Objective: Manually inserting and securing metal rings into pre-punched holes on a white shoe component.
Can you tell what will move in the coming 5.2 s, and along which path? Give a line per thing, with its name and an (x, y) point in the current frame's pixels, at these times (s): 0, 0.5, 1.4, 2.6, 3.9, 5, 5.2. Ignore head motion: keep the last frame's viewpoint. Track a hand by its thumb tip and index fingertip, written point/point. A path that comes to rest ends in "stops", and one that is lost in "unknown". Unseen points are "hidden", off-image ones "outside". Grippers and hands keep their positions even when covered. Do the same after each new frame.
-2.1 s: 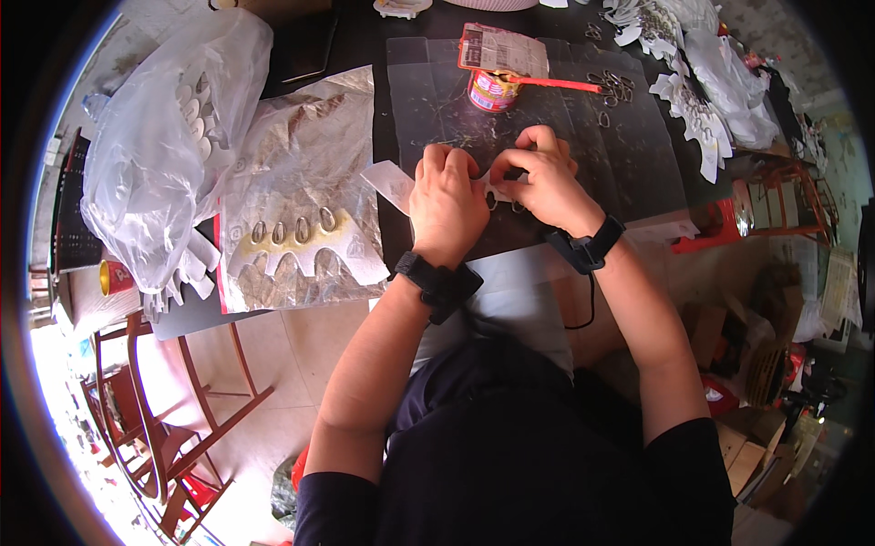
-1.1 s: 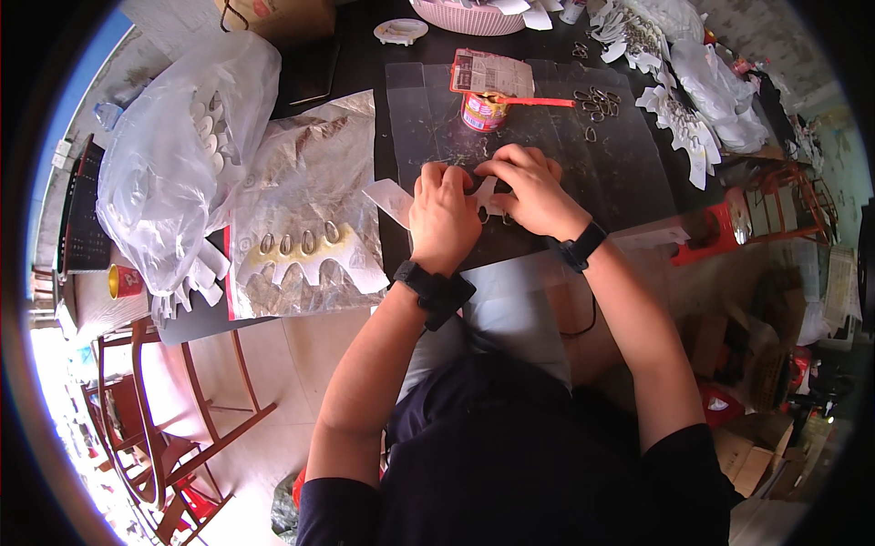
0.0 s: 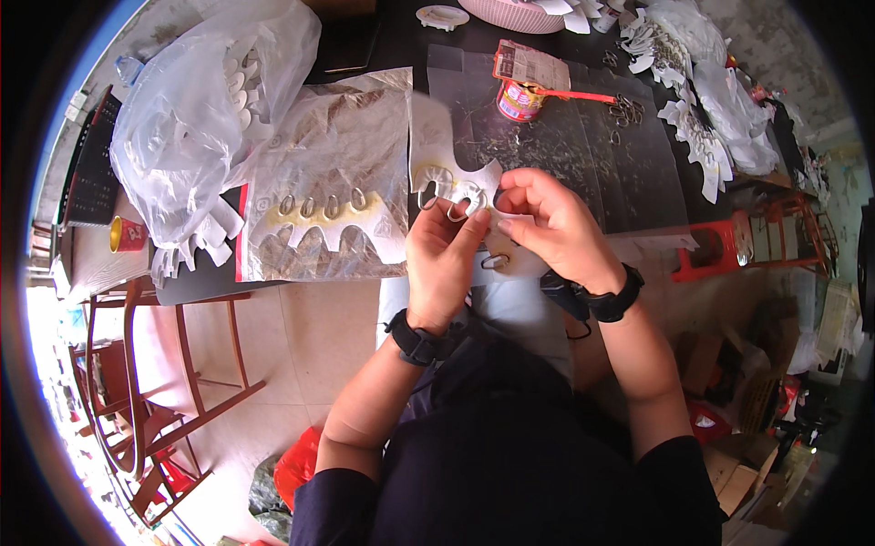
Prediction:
white scalloped shoe piece with metal rings: (476, 191) (488, 198) (491, 206) (482, 208) (475, 258) (467, 238) (471, 220)
left hand: (481, 214)/(472, 210) (497, 227)/(485, 203) (494, 247)/(482, 210) (483, 239)/(472, 218) (470, 265)/(479, 230) (471, 239)/(447, 220) (483, 217)/(457, 201)
right hand: (503, 222)/(499, 188) (505, 225)/(501, 203) (506, 222)/(496, 185) (500, 232)/(491, 199) (497, 268)/(487, 197) (482, 237)/(482, 223) (495, 215)/(489, 198)

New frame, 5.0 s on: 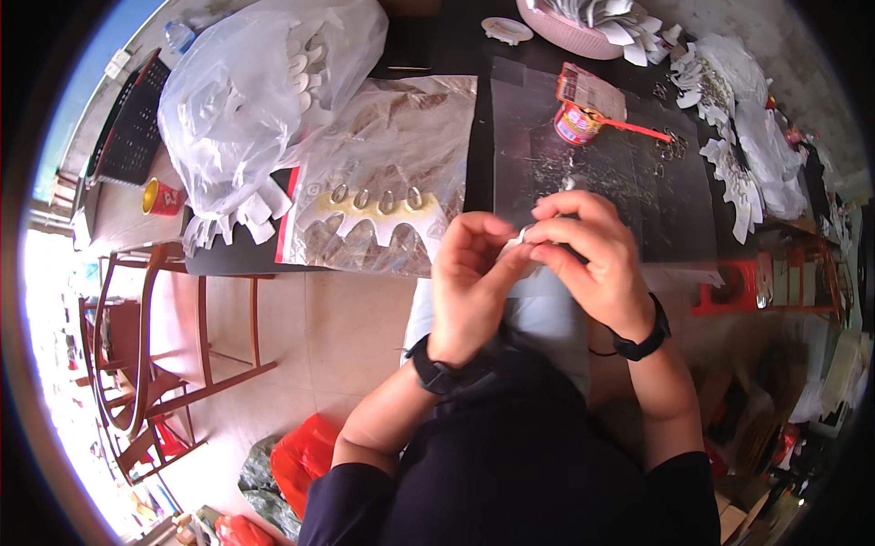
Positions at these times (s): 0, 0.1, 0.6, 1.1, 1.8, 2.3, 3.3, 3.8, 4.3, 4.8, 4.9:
white scalloped shoe piece with metal rings: (520, 246) (525, 230) (524, 245) (534, 230) (539, 226) (542, 233) (507, 213) (507, 210) (533, 207) stops
left hand: (522, 247)/(501, 226) (536, 228)/(513, 209) (523, 240)/(510, 212) (517, 230)/(532, 239) (519, 226)/(529, 236) (528, 249)/(535, 253) (516, 247)/(506, 247) (514, 248)/(507, 243) (518, 250)/(512, 245) (511, 259)/(512, 250) (511, 261)/(512, 252)
right hand: (534, 247)/(537, 234) (548, 228)/(545, 211) (537, 236)/(535, 223) (541, 244)/(547, 242) (547, 242)/(548, 239) (543, 262)/(545, 256) (539, 252)/(539, 246) (532, 253)/(536, 248) (534, 248)/(541, 245) (535, 254)/(546, 248) (535, 256)/(546, 248)

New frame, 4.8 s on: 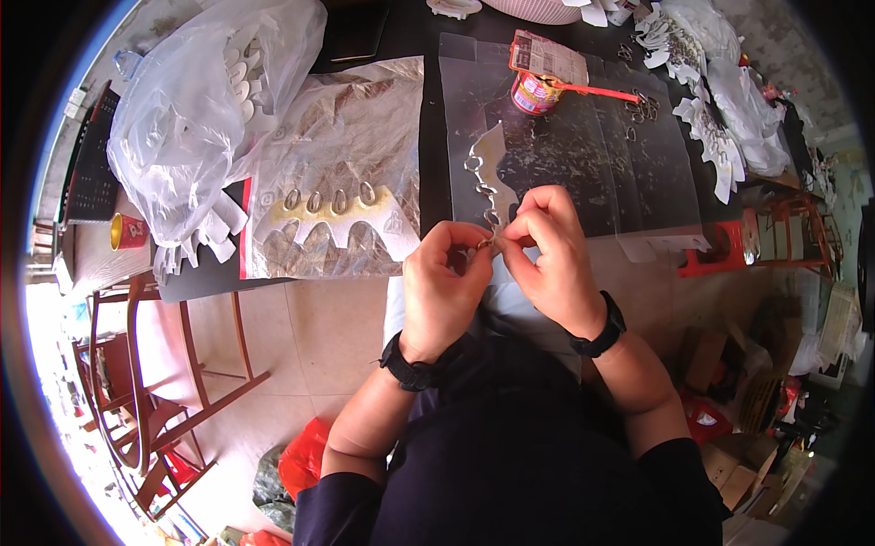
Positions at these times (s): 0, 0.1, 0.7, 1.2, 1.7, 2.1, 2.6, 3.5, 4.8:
white scalloped shoe piece with metal rings: (499, 195) (502, 196) (459, 239) (499, 252) (500, 255) (513, 254) (505, 247) (504, 249) (509, 254)
left hand: (480, 251)/(479, 241) (479, 253)/(480, 243) (448, 222)/(436, 208) (486, 234)/(480, 231) (492, 231)/(484, 226) (493, 229)/(491, 227) (495, 218)/(488, 211) (483, 216)/(484, 212) (477, 235)/(476, 238)
right hand: (505, 243)/(515, 236) (506, 245)/(515, 235) (498, 230)/(500, 229) (511, 226)/(511, 229) (507, 223)/(509, 225) (524, 216)/(520, 221) (512, 218)/(513, 223) (505, 226)/(505, 226) (528, 242)/(529, 242)

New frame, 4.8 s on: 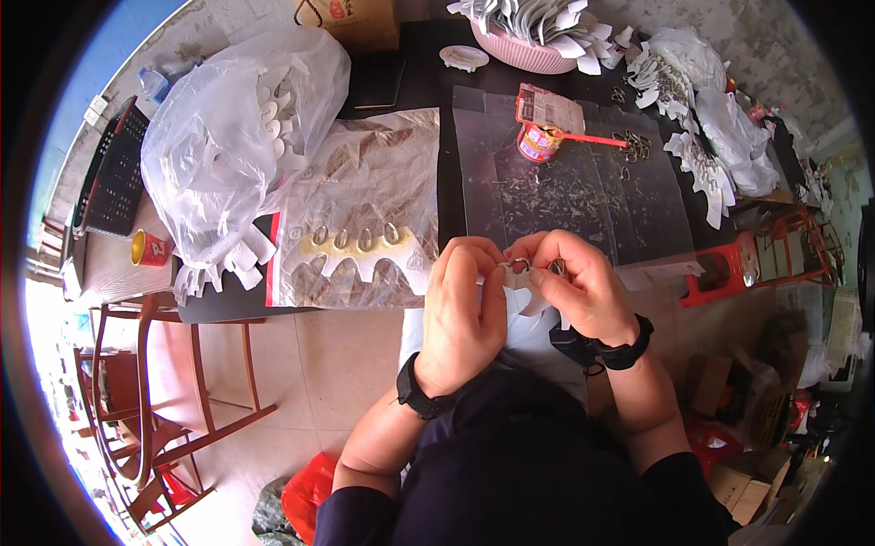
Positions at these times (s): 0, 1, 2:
white scalloped shoe piece with metal rings: (520, 284) (516, 295) (517, 325)
left hand: (492, 268)/(492, 270) (498, 284)/(489, 288) (500, 309)/(480, 286)
right hand: (536, 273)/(536, 273) (538, 278)/(547, 280) (543, 312)/(550, 315)

